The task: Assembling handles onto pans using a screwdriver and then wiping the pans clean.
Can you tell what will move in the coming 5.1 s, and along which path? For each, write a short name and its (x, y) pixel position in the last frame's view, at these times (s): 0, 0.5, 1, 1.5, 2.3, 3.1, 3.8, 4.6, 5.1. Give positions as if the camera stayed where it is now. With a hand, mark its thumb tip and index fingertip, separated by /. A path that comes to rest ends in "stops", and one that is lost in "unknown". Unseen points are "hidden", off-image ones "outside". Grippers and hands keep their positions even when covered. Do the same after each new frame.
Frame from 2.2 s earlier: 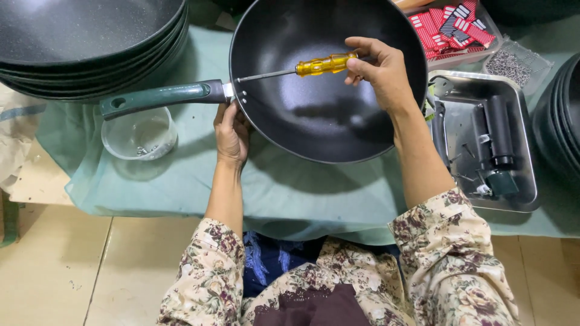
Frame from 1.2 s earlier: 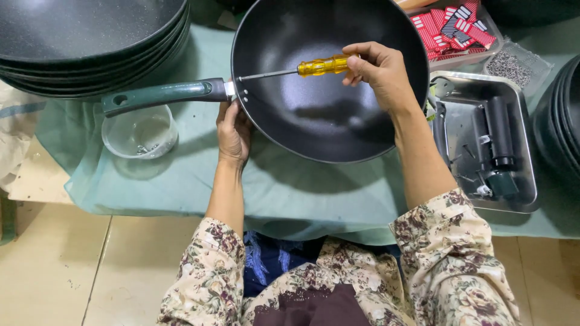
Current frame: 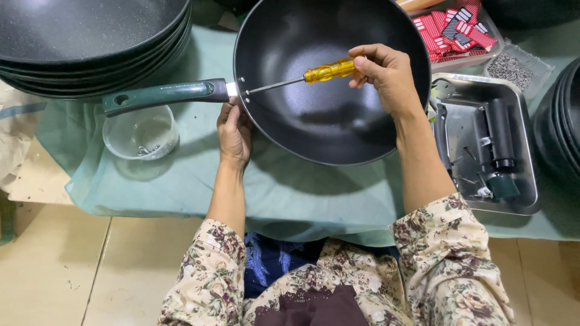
yellow-handled screwdriver: (314, 75) (313, 66) (312, 68) (310, 60) (286, 41) (277, 50) (271, 56) (296, 56) (309, 67)
left hand: (239, 105)/(238, 106) (239, 102)/(237, 87) (240, 102)/(237, 86) (239, 102)/(239, 89) (244, 101)/(237, 86) (245, 100)/(240, 87) (243, 100)/(236, 88) (241, 101)/(236, 90) (235, 100)/(237, 94)
right hand: (353, 60)/(350, 55) (354, 55)/(351, 48) (352, 56)/(348, 49) (354, 52)/(350, 45) (349, 49)/(347, 44) (350, 51)/(348, 44) (348, 54)/(344, 41) (349, 53)/(345, 50) (348, 57)/(344, 56)

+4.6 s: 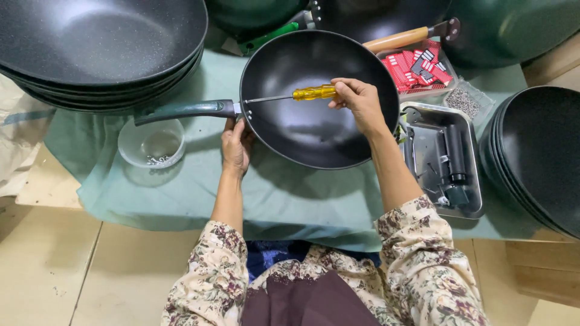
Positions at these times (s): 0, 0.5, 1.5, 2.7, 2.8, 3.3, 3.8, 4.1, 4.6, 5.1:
black wok with dark green handle: (318, 100) (314, 98) (328, 100) (324, 102) (324, 103) (322, 119) (318, 123) (326, 137) (335, 138) (331, 159)
yellow-handled screwdriver: (301, 94) (297, 96) (412, 212) (385, 192) stops
left hand: (243, 118)/(238, 108) (238, 117)/(239, 111) (401, 214)/(413, 199) (321, 155)/(308, 157) (323, 158)/(307, 156) (309, 197)/(295, 186) (293, 197)/(262, 168) (298, 213)/(262, 180) (276, 177)/(260, 135) (265, 151)/(265, 117)
right hand: (337, 85)/(333, 81) (336, 88)/(332, 85) (423, 239)/(440, 231) (357, 164)/(353, 163) (357, 166)/(354, 166) (362, 197)/(353, 194) (377, 177)/(371, 169) (373, 126)/(368, 115) (377, 63)/(376, 47) (393, 101)/(393, 98)

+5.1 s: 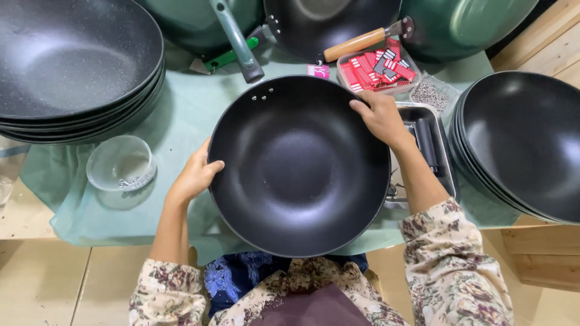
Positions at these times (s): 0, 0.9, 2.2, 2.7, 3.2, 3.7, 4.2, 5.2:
black wok with dark green handle: (299, 166) (276, 162) (252, 107) stops
red striped hang tag: hidden hidden hidden hidden hidden hidden (372, 100) (338, 132)
left hand: (227, 164)/(225, 131) (201, 176)/(188, 161) (355, 125)/(362, 120) (376, 96)/(380, 92) (371, 100)/(372, 92) (367, 101)/(366, 61) (364, 101)/(365, 99) (340, 140)/(347, 135)
right hand: (351, 103)/(351, 99) (355, 175)/(360, 144) (414, 103)/(406, 93) (405, 78)/(399, 72) (391, 83)/(393, 77) (376, 87)/(372, 88) (411, 86)/(407, 86) (438, 73)/(438, 83)

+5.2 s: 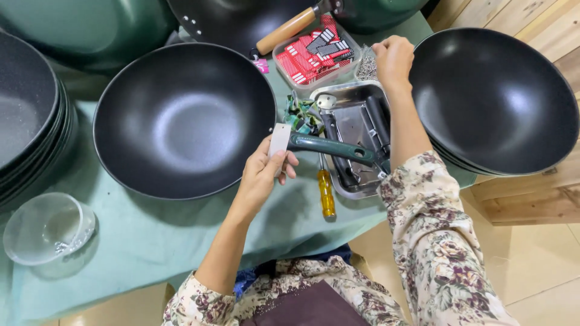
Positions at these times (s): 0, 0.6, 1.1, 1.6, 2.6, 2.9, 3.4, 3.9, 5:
red striped hang tag: (279, 141) (268, 189) (276, 218) (279, 223) (285, 224) (286, 223) (285, 230) (291, 221) (308, 236)
small metal ball chain: (373, 50) (313, 154) (294, 202) (294, 214) (297, 217) (298, 217) (294, 215) (298, 215) hidden
left hand: (283, 150)/(291, 142) (256, 194)/(280, 186) (278, 218)/(282, 214) (281, 222)/(282, 210) (288, 226)/(290, 214) (290, 226)/(292, 216) (282, 223)/(292, 209) (286, 223)/(292, 212) (316, 221)/(316, 218)
right hand: (377, 47)/(380, 57) (324, 143)/(320, 142) (303, 205)/(300, 196) (297, 214)/(296, 208) (294, 219)/(293, 216) (297, 218)/(296, 215) (296, 216)/(297, 212) (298, 216)/(298, 213) (321, 215)/(321, 217)

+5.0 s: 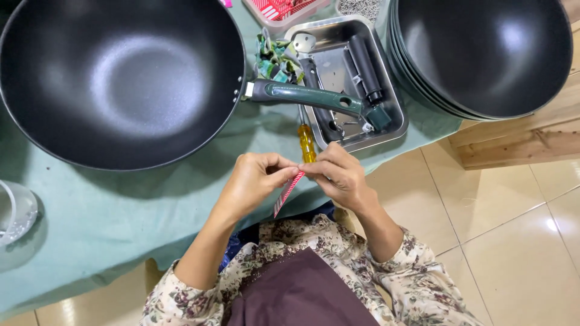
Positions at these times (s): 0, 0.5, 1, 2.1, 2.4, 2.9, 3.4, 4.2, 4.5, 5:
red striped hang tag: (289, 190) (288, 194) (317, 136) (309, 141) (305, 138) (302, 142) (310, 147) (314, 149) (308, 163) (312, 143)
small metal ball chain: hidden hidden hidden hidden hidden hidden hidden (321, 144) (318, 156) (325, 146)
left hand: (296, 173)/(297, 170) (304, 178)/(297, 176) (319, 149)/(313, 149) (306, 148)/(305, 151) (315, 151)/(312, 136) (311, 148)/(315, 143) (309, 151)/(304, 152) (316, 148)/(317, 135) (314, 154)/(313, 148) (305, 136)/(304, 133)
right hand: (302, 166)/(302, 168) (307, 169)/(303, 168) (322, 150)/(322, 147) (317, 145)/(319, 143) (323, 142)/(323, 141) (324, 147)/(321, 150) (316, 149)/(317, 146) (322, 149)/(321, 148) (319, 157)/(319, 155) (331, 148)/(329, 144)

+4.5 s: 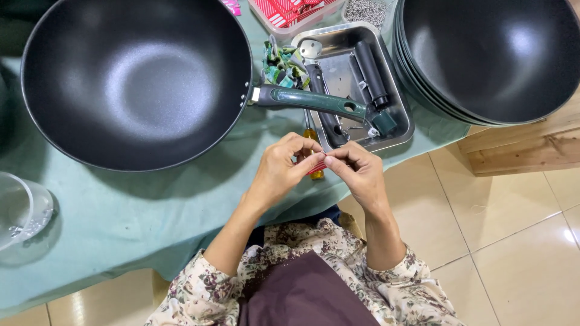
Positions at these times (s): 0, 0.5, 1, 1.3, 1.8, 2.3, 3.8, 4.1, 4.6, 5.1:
red striped hang tag: (314, 165) (319, 145) (328, 143) (343, 141) (335, 146) (345, 155) (336, 149) (342, 149) (335, 142) (337, 142)
small metal ball chain: (324, 158) (331, 148) (343, 137) (355, 135) (350, 139) (361, 131) (350, 126) (351, 127) stops
left hand: (321, 155)/(320, 150) (312, 138)/(311, 135) (322, 132)/(319, 130) (342, 141)/(338, 138) (329, 139)/(328, 134) (351, 153)/(347, 151) (346, 136)/(344, 136) (352, 135)/(350, 134) (353, 137)/(352, 134) (354, 138)/(355, 136)
right hand: (326, 159)/(325, 157) (338, 150)/(336, 146) (354, 144)/(352, 139) (368, 134)/(364, 128) (364, 140)/(365, 140) (379, 132)/(377, 122) (350, 137)/(356, 104) (352, 137)/(354, 106) (351, 136)/(356, 112) (357, 125)/(363, 109)

